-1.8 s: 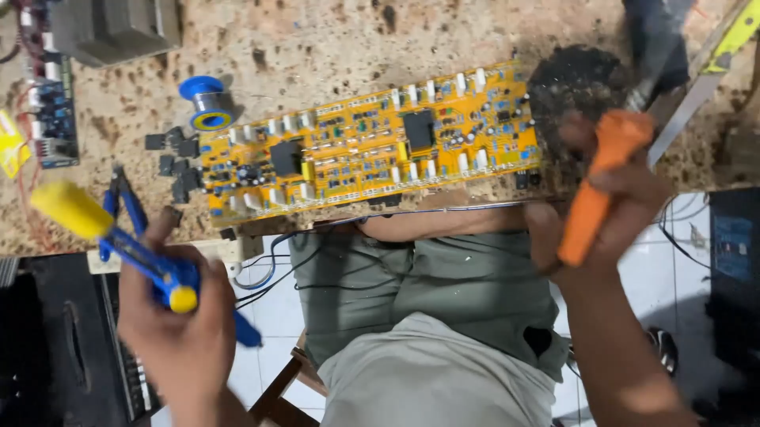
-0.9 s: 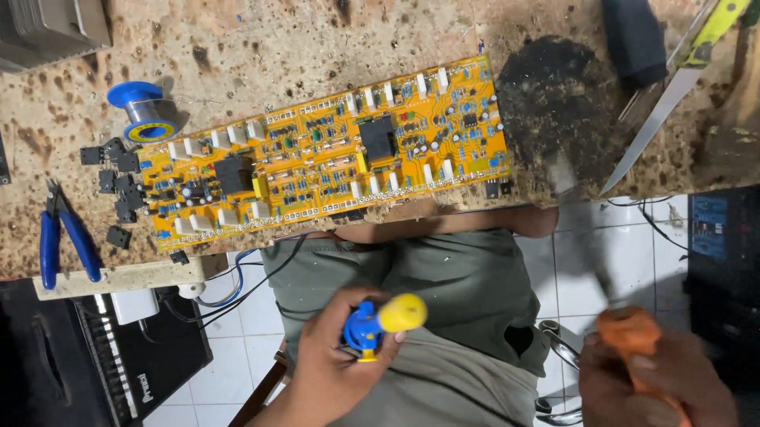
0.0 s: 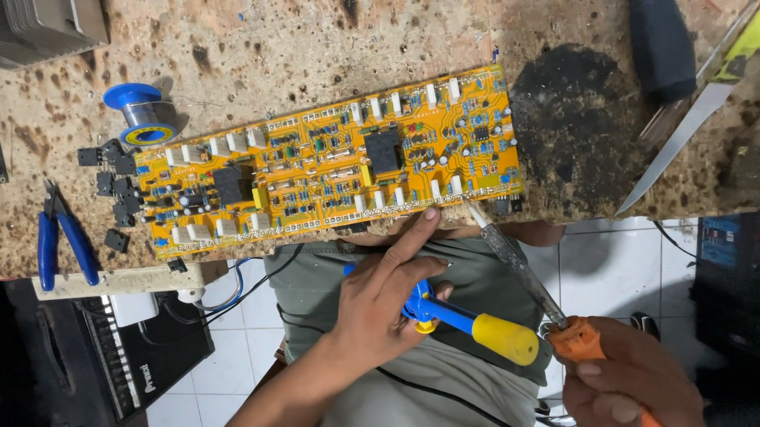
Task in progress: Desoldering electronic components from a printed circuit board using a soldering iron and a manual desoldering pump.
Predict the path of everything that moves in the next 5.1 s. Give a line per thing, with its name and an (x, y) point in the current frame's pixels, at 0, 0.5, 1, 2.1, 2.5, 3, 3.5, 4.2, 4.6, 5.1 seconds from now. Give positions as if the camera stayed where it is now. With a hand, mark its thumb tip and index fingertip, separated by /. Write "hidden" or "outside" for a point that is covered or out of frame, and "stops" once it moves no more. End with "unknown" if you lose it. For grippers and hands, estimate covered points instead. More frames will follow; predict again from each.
blue and yellow desoldering pump: (432, 308) (429, 306) (429, 304) (428, 297) (427, 292) (428, 287) (426, 294) (307, 371) (344, 354) (385, 366)
orange-handled soldering iron: (575, 338) (575, 332) (571, 324) (553, 327) (548, 318) (550, 310) (559, 303) (560, 302) (557, 300) (554, 299)
yellow circuit board: (328, 164) (326, 164) (315, 169) (320, 164) (314, 169) (311, 168) (311, 168) (311, 169) (309, 166) (306, 159)
left hand: (447, 284)/(441, 270) (446, 283)/(438, 270) (443, 281)/(436, 268) (427, 277)/(436, 264) (419, 275)/(431, 259) (426, 280)/(433, 258) (437, 276)/(435, 260) outside/(269, 375) (395, 403)/(320, 352) outside/(357, 354)
right hand: (587, 364)/(552, 335) (605, 369)/(596, 357) (575, 348)/(549, 318) (581, 367)/(555, 357) (573, 353)/(550, 342) (570, 347)/(544, 341) (589, 337)/(567, 331) (589, 342)/(568, 334) (588, 336)/(565, 332) (579, 335)/(556, 329)

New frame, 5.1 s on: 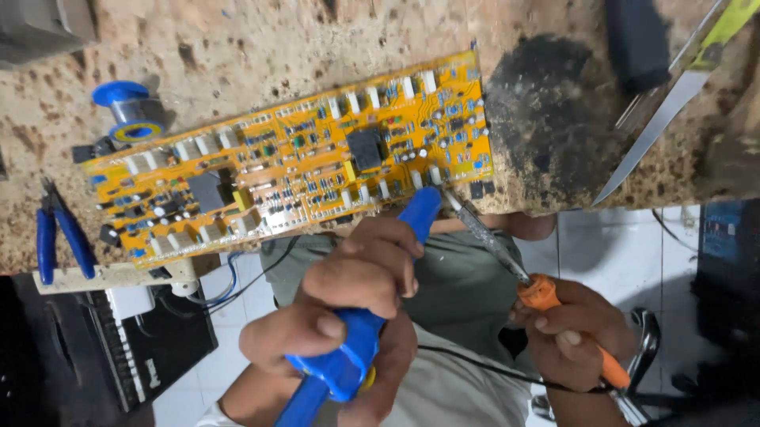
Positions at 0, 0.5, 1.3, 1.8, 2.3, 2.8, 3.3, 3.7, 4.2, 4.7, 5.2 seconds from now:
blue and yellow desoldering pump: (344, 350) (297, 370) (312, 380) (399, 333) (414, 279) (411, 279) (416, 279) (415, 280) (413, 282) (395, 291) (255, 343)
orange-handled soldering iron: (538, 293) (679, 330) (407, 392) (650, 329) (621, 320) (608, 311) (592, 298) (601, 275) (639, 193) (623, 183) (620, 187)
yellow circuit board: (294, 160) (310, 155) (310, 155) (310, 155) (313, 156) (306, 161) (302, 165) (299, 166) (297, 167) stops
left hand: (356, 425)/(319, 340) (360, 371)/(338, 328) (414, 371)/(412, 361) (394, 312)/(413, 272) (375, 268)/(419, 221) (390, 242)/(410, 218) (384, 247)/(404, 239) (389, 244)/(402, 246) (391, 247)/(405, 239) (373, 295)/(398, 255) (278, 405)/(227, 336)
right hand: (562, 329)/(540, 323) (655, 354)/(584, 331) (438, 405)/(417, 388) (647, 341)/(599, 318) (630, 337)/(607, 332) (613, 327)/(591, 302) (615, 325)/(586, 291) (650, 311)/(607, 305) (695, 200)/(688, 197) (681, 184)/(636, 198) (684, 194)/(636, 203)

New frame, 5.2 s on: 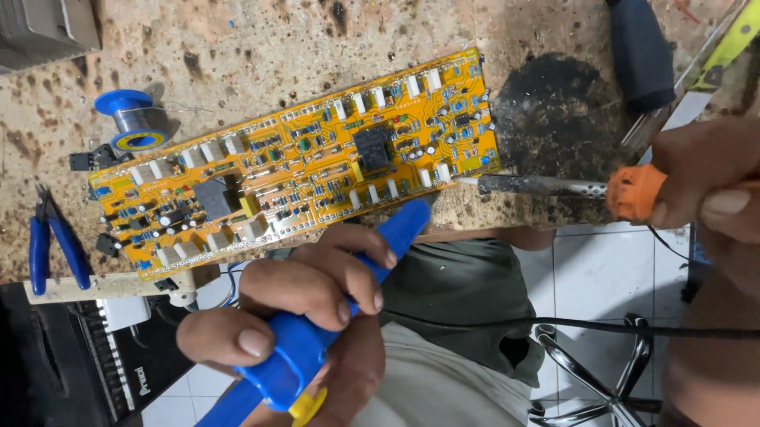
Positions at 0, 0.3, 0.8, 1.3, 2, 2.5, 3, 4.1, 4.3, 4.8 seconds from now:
blue and yellow desoldering pump: (292, 353) (316, 324) (360, 335) (301, 360) (406, 360) (318, 384) (356, 310) (397, 303) stops
orange-handled soldering iron: (634, 192) (639, 193) (637, 201) (688, 232) (507, 344) (396, 393) (577, 149) (659, 303) (620, 312) (608, 309)
yellow circuit board: (300, 166) (301, 162) (298, 162) (312, 146) (314, 154) (314, 154) (314, 154) (299, 169) stops
left hand: (320, 419)/(262, 346) (344, 390)/(297, 325) (325, 356)/(345, 342) (386, 373)/(267, 361) (416, 380)/(427, 323) (421, 377)/(409, 372) (372, 320)/(363, 296) (357, 306)/(400, 241) (351, 291)/(401, 241) (357, 282)/(401, 246)
right hand: (701, 201)/(649, 208) (702, 198)/(658, 214) (703, 204)/(652, 224) (660, 245)/(654, 235) (550, 414)/(510, 383) outside (512, 225)/(540, 192) (657, 317)/(693, 340) (666, 357)/(625, 351) (631, 341)/(657, 338)

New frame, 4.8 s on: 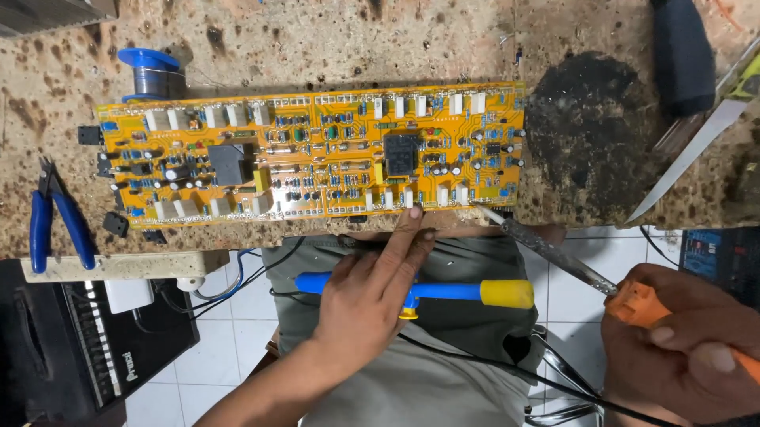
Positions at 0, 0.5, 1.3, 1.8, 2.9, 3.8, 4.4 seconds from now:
blue and yellow desoldering pump: (420, 291) (420, 291) (324, 345) (354, 358) (368, 401) (304, 381) (425, 327)
orange-handled soldering iron: (634, 304) (638, 291) (639, 279) (633, 277) (759, 313) (453, 408) (636, 331)
yellow circuit board: (318, 155) (315, 154) (313, 154) (311, 152) (332, 141) stops
left hand: (379, 268)/(426, 234) (375, 276)/(425, 234) (342, 425)/(301, 334) (408, 388)/(330, 349) (379, 393)/(391, 332) (412, 380)/(400, 374) (404, 349)/(437, 273)
right hand: (654, 336)/(686, 333) (714, 320)/(664, 319) (665, 299)/(666, 310) (678, 297)/(657, 308) (736, 344)/(682, 315) outside/(451, 406) (651, 362)/(622, 319)

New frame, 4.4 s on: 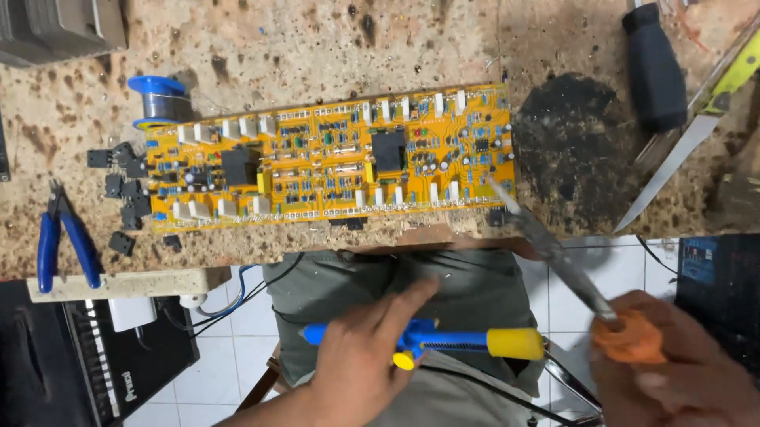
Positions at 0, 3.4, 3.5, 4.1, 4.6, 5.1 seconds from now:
blue and yellow desoldering pump: (422, 338) (434, 280) (432, 280) (333, 306) (394, 279) (469, 332)
orange-handled soldering iron: (629, 338) (656, 250) (657, 246) (647, 236) stops
yellow circuit board: (330, 160) (305, 167) (304, 166) (321, 154) stops
left hand: (402, 360)/(432, 284) (393, 282)/(430, 215) (394, 295)/(431, 215) (336, 319)/(335, 280) (406, 321)/(381, 257) (453, 366)/(455, 335)
right hand: (645, 368)/(616, 327) (730, 257)/(691, 272) (735, 243)/(692, 268) (730, 233)/(687, 250) (728, 231)/(681, 254) (722, 238)/(684, 262)

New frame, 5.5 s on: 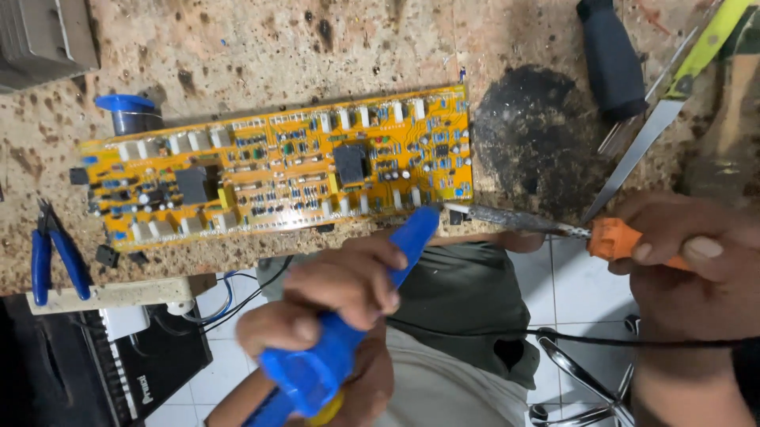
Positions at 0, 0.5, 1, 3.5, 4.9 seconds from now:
blue and yellow desoldering pump: (321, 356) (352, 372) (397, 389) (422, 281) (360, 253)
orange-handled soldering iron: (613, 240) (728, 279) (450, 377) (625, 258) (612, 239)
yellow circuit board: (283, 168) (297, 160) (297, 160) (281, 168) (285, 148)
left hand: (359, 396)/(310, 343) (366, 399)/(360, 354) (390, 399)/(390, 372) (389, 286)/(415, 215) (311, 315)/(370, 219)
right hand: (689, 239)/(640, 256) (694, 321)/(674, 303) (470, 411)/(450, 393) (629, 261)/(646, 277) (690, 249)/(639, 257)

